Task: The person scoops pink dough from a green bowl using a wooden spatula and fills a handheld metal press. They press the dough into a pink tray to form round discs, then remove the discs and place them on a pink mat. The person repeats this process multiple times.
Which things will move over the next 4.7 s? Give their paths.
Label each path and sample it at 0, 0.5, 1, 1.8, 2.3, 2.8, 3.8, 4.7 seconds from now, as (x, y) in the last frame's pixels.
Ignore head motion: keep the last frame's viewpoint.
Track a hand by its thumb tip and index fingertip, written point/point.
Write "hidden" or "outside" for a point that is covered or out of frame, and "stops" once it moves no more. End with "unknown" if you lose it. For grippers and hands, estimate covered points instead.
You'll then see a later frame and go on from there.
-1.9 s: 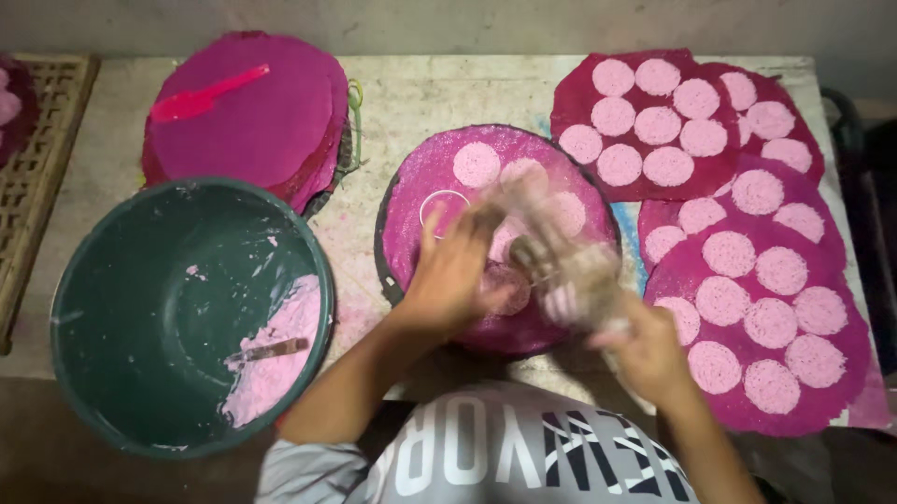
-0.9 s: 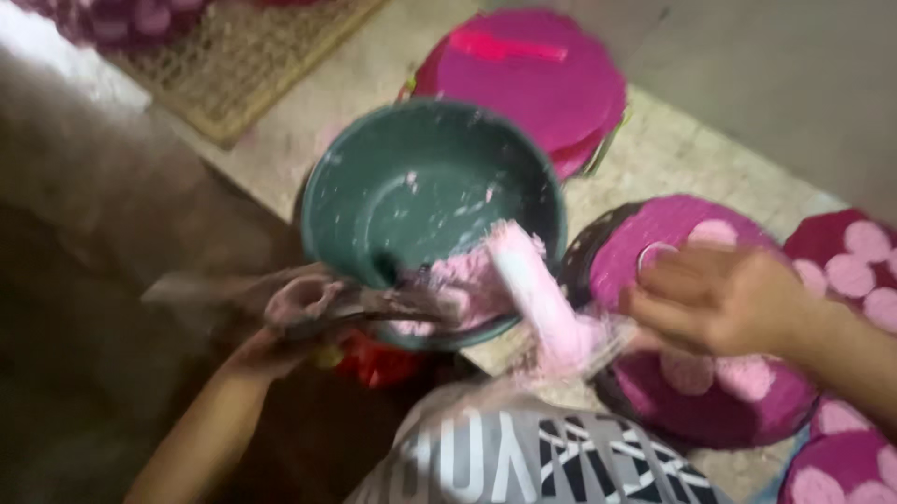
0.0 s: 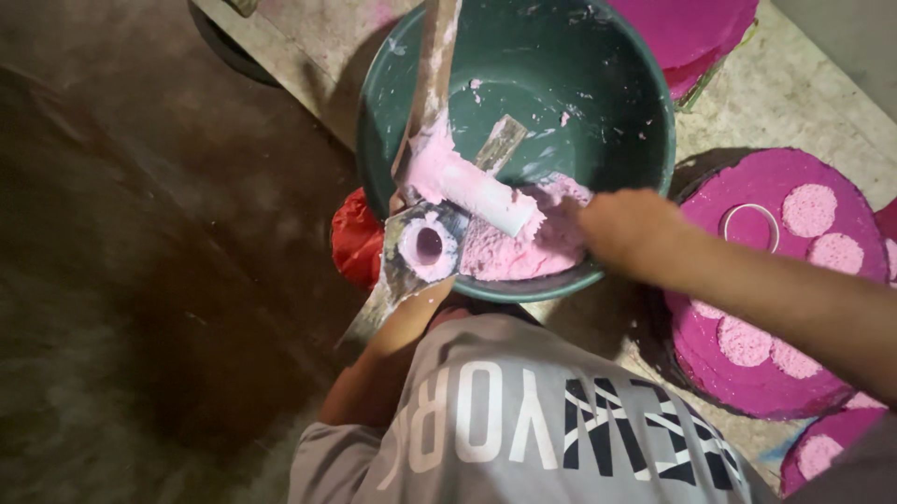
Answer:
wooden-handled dough press with brass nozzle: (428, 217) (429, 202) (482, 200) (505, 175) (502, 157) (488, 102) (678, 173) (791, 381)
wooden-handled spatula: (563, 210) (541, 270) (629, 239) (651, 231) (670, 173) (547, 142) hidden (525, 217)
left hand: (478, 217)/(471, 199) (468, 195)/(451, 159) (489, 200)/(490, 136) (508, 186)/(516, 123) (520, 182)/(518, 129) (504, 127)/(470, 67) (618, 247)/(631, 241) (717, 398)/(761, 386)
right hand: (598, 237)/(600, 233) (565, 304)/(535, 261) (699, 265)/(672, 251) (596, 230)/(580, 194) (634, 213)/(609, 187) (583, 200)/(578, 134) (803, 247)/(796, 144) (834, 458)/outside

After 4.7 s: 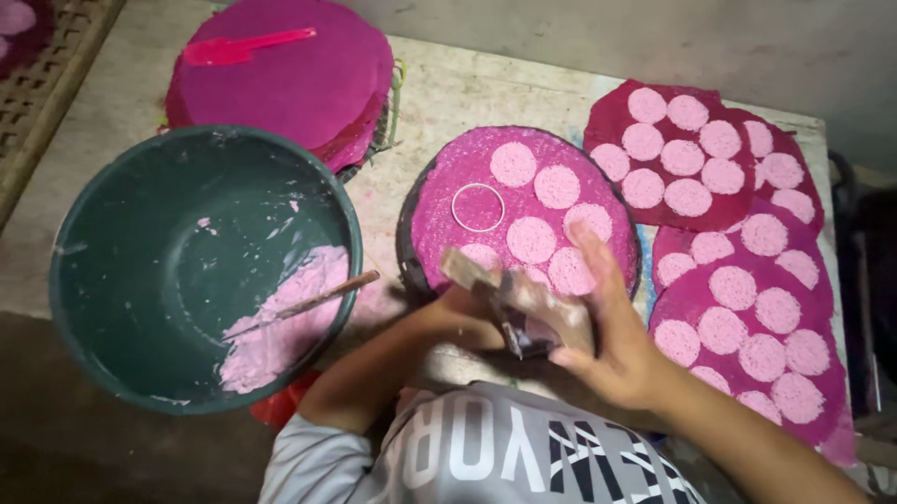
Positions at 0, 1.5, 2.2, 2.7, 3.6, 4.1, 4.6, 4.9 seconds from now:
wooden-handled dough press with brass nozzle: (530, 308) (624, 282) (510, 221) (486, 218) (495, 203) (482, 201) (600, 247) (648, 271)
white ring mold: (478, 207) (484, 248) (478, 243) (473, 239) (473, 239) (473, 239) (487, 255) (474, 276)
left hand: (519, 349)/(546, 316) (489, 279)/(451, 223) (405, 165)/(427, 156) (396, 182)/(409, 176) (412, 162)/(425, 159) (396, 141)/(423, 141) (506, 283)/(464, 229) (488, 307)/(449, 255)
right hand: (564, 354)/(582, 265) (609, 365)/(595, 336) (562, 220)/(565, 279) (522, 216)/(545, 275) (530, 211)/(553, 250) (525, 218)/(532, 246) (637, 295)/(585, 291) (682, 330)/(623, 307)

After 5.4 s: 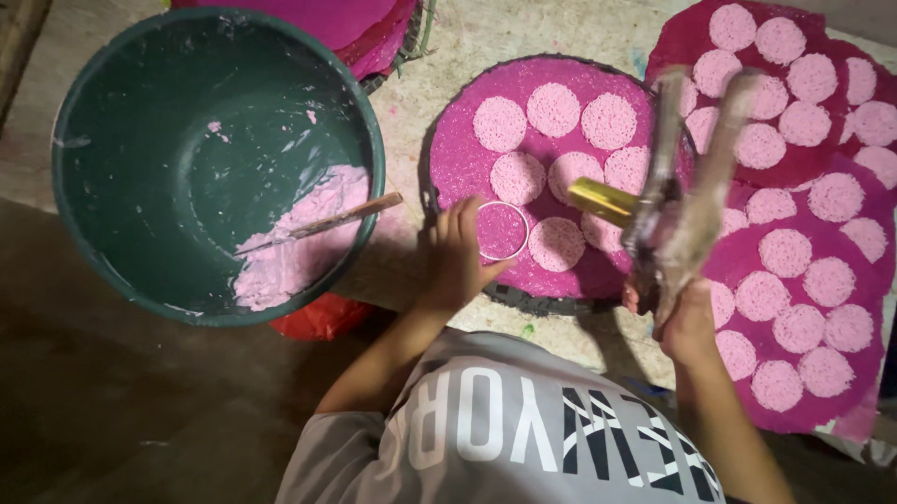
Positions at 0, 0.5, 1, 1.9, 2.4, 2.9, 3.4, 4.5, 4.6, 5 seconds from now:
wooden-handled dough press with brass nozzle: (673, 224) (528, 197) (503, 203) (540, 177) (439, 431) (314, 443) (187, 274) (165, 274) (159, 270) (75, 249)
wooden-handled spatula: (325, 224) (325, 224) (325, 224) (325, 224) (325, 224) (325, 224) (325, 224) (299, 256) (289, 269) (287, 233)
left hand: (512, 263)/(476, 195) (394, 131)/(436, 139) (390, 156)/(416, 165) (419, 124)/(454, 134) (439, 379)/(429, 360) (279, 379)/(303, 377) (203, 324)/(239, 303) (212, 268)/(170, 238) (213, 266)/(169, 235) (120, 244)/(46, 200)
right hand: (710, 284)/(637, 265) (583, 196)/(604, 258) (546, 205)/(575, 242) (600, 179)/(609, 202) (490, 422)/(477, 318) (352, 454)/(383, 411) (253, 148)/(190, 152) (335, 258)/(340, 254) (319, 270)/(309, 261) (325, 238)/(319, 223)

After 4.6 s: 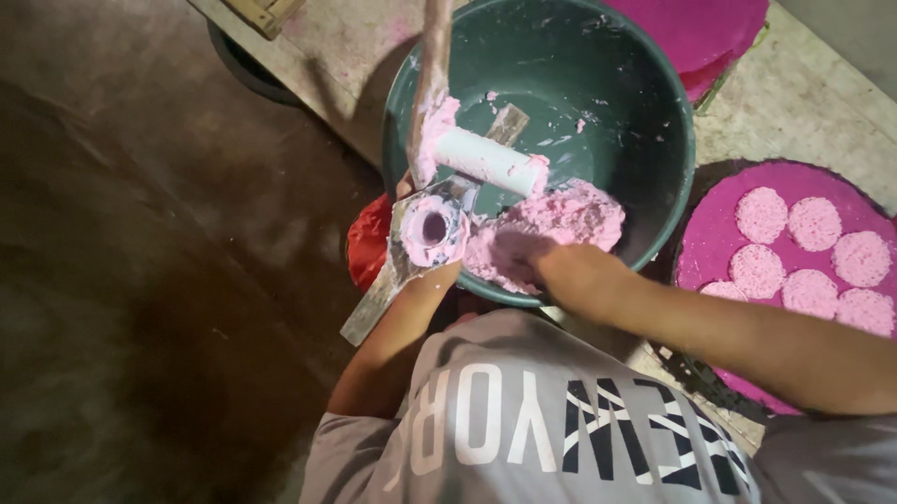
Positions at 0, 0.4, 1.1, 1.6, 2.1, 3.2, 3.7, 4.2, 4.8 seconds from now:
wooden-handled dough press with brass nozzle: (432, 203) (419, 157) (483, 173) (474, 180) (433, 126) (431, 67) (769, 276) (836, 428) (865, 375)
wooden-handled spatula: (526, 259) (623, 243) (708, 226) (683, 219) (608, 176) (553, 186) (561, 234) stops
left hand: (478, 224)/(456, 178) (457, 172)/(425, 106) (510, 201)/(509, 155) (486, 188)/(493, 121) (468, 130)/(450, 93) (461, 106)/(461, 90) (688, 345)/(705, 321) (783, 429)/(801, 403) (842, 262)/outside
right hand: (542, 272)/(530, 258) (651, 265)/(633, 245) (710, 261)/(684, 216) (701, 247)/(695, 228) (640, 209)/(633, 174) (586, 209)/(578, 171) outside/(843, 159) outside outside/(824, 414)

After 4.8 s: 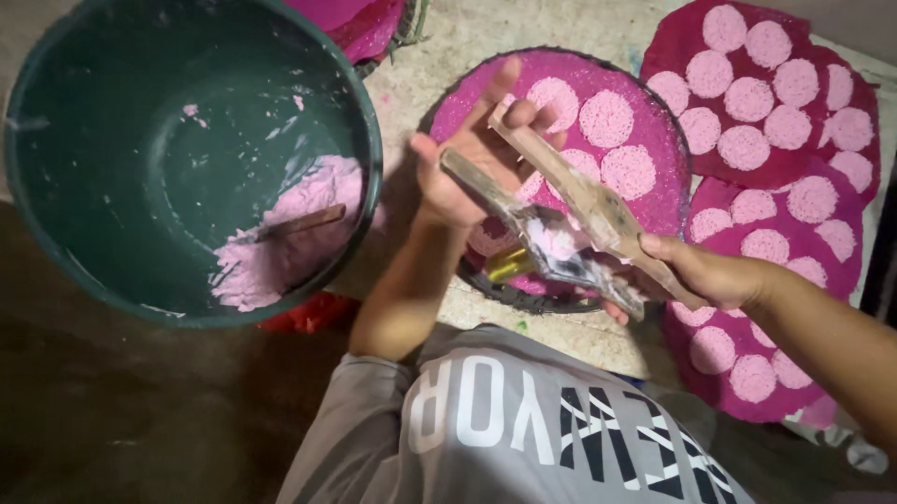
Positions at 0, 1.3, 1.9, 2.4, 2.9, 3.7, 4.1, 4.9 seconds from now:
wooden-handled dough press with brass nozzle: (568, 231) (579, 181) (672, 237) (702, 240) (701, 248) (538, 223) (500, 215) (492, 209)
white ring mold: (491, 235) (491, 235) (498, 234) (473, 180) (480, 251) stops
left hand: (448, 155)/(536, 99) (461, 248)/(458, 205) (511, 265)/(473, 200) (489, 205)/(436, 137) (424, 200)/(416, 177) (388, 141)/(435, 149) (360, 149)/(390, 163) (378, 143)/(397, 154)
right hand: (645, 233)/(600, 265) (637, 241)/(585, 252) (711, 314)/(628, 262) (729, 314)/(659, 258) (732, 320)/(655, 271) (595, 224)/(583, 281) (545, 230)/(575, 285) (538, 230)/(563, 267)

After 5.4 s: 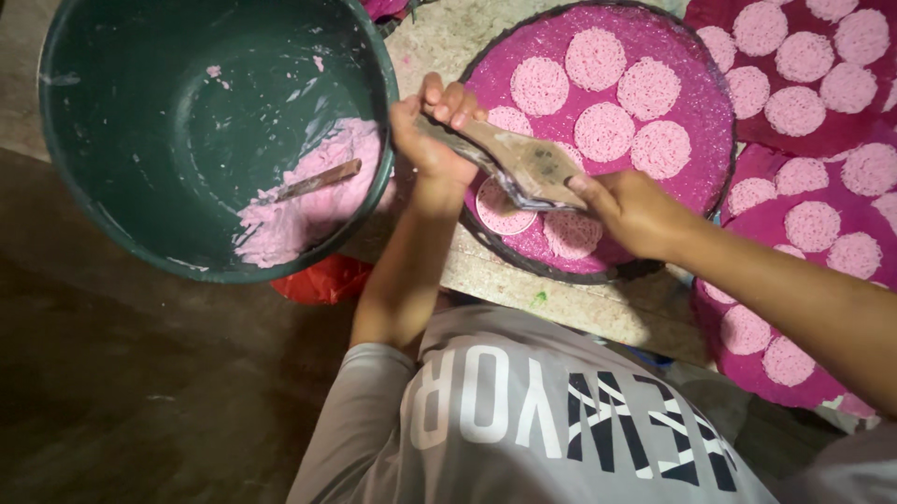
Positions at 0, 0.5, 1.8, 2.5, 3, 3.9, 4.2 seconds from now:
wooden-handled dough press with brass nozzle: (526, 168) (579, 153) outside stops
pink mat with dough discs: (598, 137) (598, 137) (598, 137) (607, 163) (601, 173) (890, 182) outside
left hand: (411, 92)/(428, 102) (496, 188)/(471, 132) (448, 239)/(423, 196) (453, 183)/(440, 157) (464, 201)/(456, 195) (683, 119)/(719, 76) (885, 53)/outside
right hand: (573, 180)/(586, 213) (683, 217)/(641, 225) (610, 47)/(624, 18) (711, 165)/(724, 150) (692, 161)/(705, 161) outside outside

